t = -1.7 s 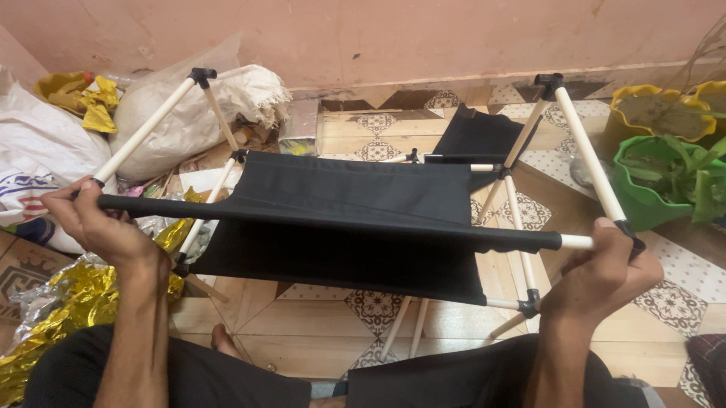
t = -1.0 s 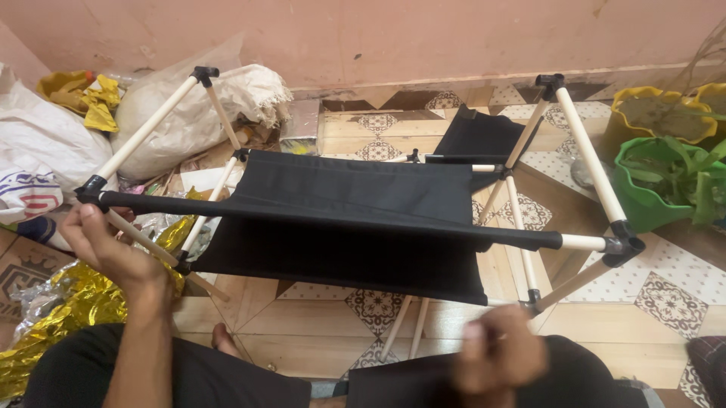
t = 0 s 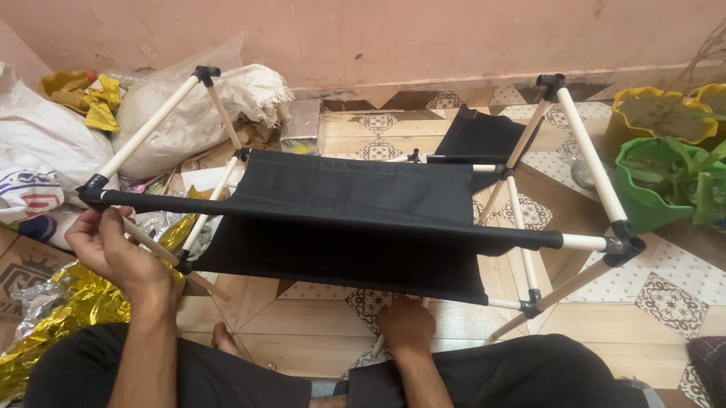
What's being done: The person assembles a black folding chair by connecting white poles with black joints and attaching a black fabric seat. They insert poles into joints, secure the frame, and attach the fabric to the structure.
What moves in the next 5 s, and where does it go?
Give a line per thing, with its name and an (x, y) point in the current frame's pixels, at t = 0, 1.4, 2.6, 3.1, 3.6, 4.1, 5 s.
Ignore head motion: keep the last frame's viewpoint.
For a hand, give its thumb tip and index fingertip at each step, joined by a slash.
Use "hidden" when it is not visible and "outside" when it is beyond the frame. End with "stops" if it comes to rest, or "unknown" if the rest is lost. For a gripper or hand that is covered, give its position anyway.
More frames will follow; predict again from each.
white pole frame with black joints: (354, 224) (357, 218) (357, 218) (357, 218) (353, 210) (356, 211) (362, 216)
black fabric panel with poles: (340, 227) (348, 220) (365, 157) (361, 150) (348, 150) (355, 144) (363, 146)
left hand: (108, 210)/(101, 212) (228, 193)/(234, 174) (211, 112)/(211, 109) (200, 121)/(200, 120) (183, 117)/(187, 116) (184, 115)/(189, 113) (194, 108)/(195, 106)
right hand: (386, 311)/(398, 310) (507, 225)/(491, 214) (543, 90)/(534, 97) (530, 75)/(518, 88) (532, 77)/(528, 88) (529, 92)/(549, 46) (538, 106)/(556, 56)

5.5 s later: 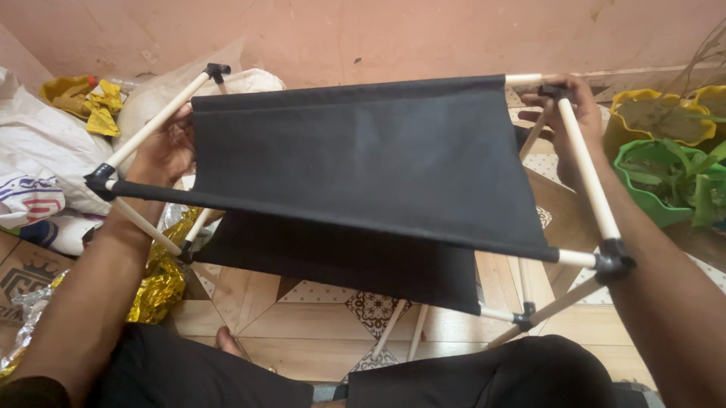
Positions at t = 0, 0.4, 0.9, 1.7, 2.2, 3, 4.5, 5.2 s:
white pole frame with black joints: (355, 227) (342, 230) (344, 232) (346, 231) (347, 232) (347, 232) (349, 232) (372, 242)
black fabric panel with poles: (355, 158) (344, 169) (346, 168) (350, 165) (353, 169) (353, 170) (354, 164) (383, 168)
left hand: (187, 106)/(189, 106) (182, 112)/(187, 108) (180, 113)/(182, 111) (186, 113)/(184, 108) (193, 123)/(191, 124) (189, 120)/(184, 121) (167, 108)/(200, 99) (184, 122)/(211, 104)
right hand: (543, 96)/(548, 83) (532, 99)/(535, 84) (529, 97)/(535, 87) (530, 95)/(539, 86) (535, 95)/(542, 88) (531, 96)/(539, 87) (356, 117)/(361, 80) (228, 120)/(227, 115)

